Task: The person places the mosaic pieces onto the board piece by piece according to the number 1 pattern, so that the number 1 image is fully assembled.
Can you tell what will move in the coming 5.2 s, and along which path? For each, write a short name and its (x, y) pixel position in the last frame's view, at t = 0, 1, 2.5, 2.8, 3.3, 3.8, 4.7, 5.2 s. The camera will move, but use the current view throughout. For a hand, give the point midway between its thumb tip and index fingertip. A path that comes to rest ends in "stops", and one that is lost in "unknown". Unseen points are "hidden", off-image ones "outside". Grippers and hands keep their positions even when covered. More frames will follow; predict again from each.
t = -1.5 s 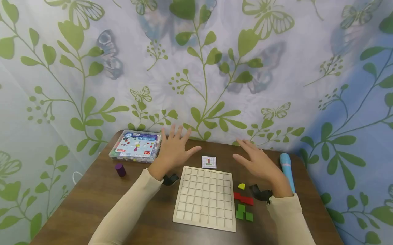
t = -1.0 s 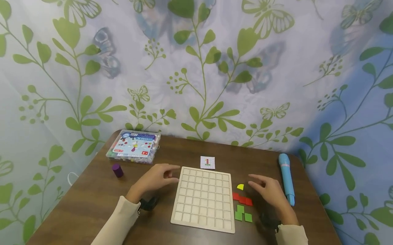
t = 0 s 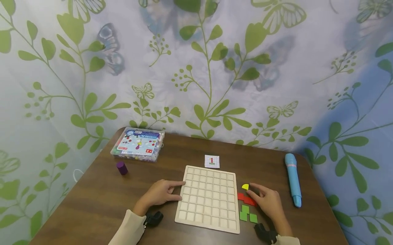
yellow quarter-circle mosaic piece: (246, 186) (245, 187) (240, 177) (232, 175) (221, 173) (210, 175) (203, 177) (203, 177)
right hand: (251, 188) (250, 187) (245, 180) (236, 177) (225, 174) (214, 176) (206, 178) (206, 178)

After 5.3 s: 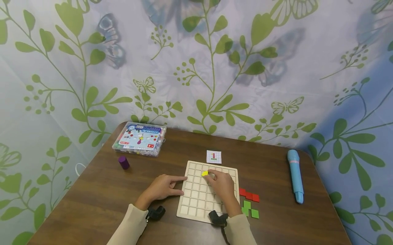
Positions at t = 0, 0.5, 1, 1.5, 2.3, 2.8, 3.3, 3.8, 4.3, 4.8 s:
right hand: (208, 174) (209, 175) (209, 175) (217, 174) (246, 187) (261, 196) (263, 199) (261, 199) (262, 199) (266, 195)

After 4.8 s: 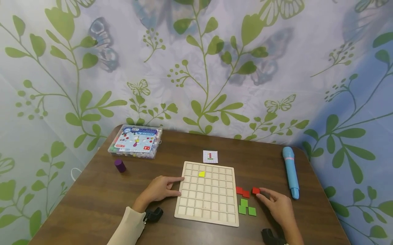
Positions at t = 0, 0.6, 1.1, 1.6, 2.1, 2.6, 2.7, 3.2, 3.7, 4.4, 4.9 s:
red square mosaic piece: (255, 191) (255, 185) (243, 180) (229, 176) (217, 175) (209, 174) stops
right hand: (262, 192) (260, 187) (248, 182) (234, 179) (222, 177) (214, 176) stops

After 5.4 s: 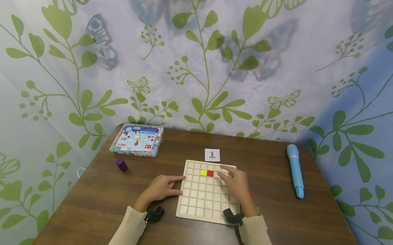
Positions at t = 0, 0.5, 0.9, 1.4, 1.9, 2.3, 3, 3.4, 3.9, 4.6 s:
red square mosaic piece: (251, 193) (251, 193) (251, 193) (251, 193) (251, 193) (248, 193) (248, 193) (249, 193) (250, 189) (248, 183)
right hand: (221, 171) (235, 175) (249, 183) (256, 191) (255, 192) (254, 194) (254, 195) (255, 194) (256, 191) (253, 184)

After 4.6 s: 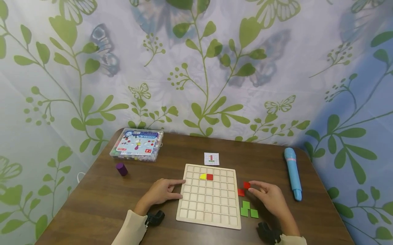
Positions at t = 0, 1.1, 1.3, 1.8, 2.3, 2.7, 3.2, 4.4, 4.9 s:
red square mosaic piece: (247, 185) (224, 184) (219, 182) (209, 181) stops
right hand: (252, 186) (229, 185) (224, 184) (214, 183) stops

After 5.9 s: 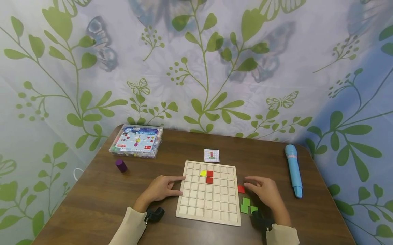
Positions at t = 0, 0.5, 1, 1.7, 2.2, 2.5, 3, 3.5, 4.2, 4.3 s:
red square mosaic piece: (241, 189) (241, 189) (241, 189) (241, 188) (242, 186) (242, 184) (241, 182) (236, 182) (227, 183) (226, 183)
right hand: (248, 182) (247, 189) (246, 191) (246, 189) (248, 188) (248, 186) (246, 185) (241, 184) (233, 185) (231, 186)

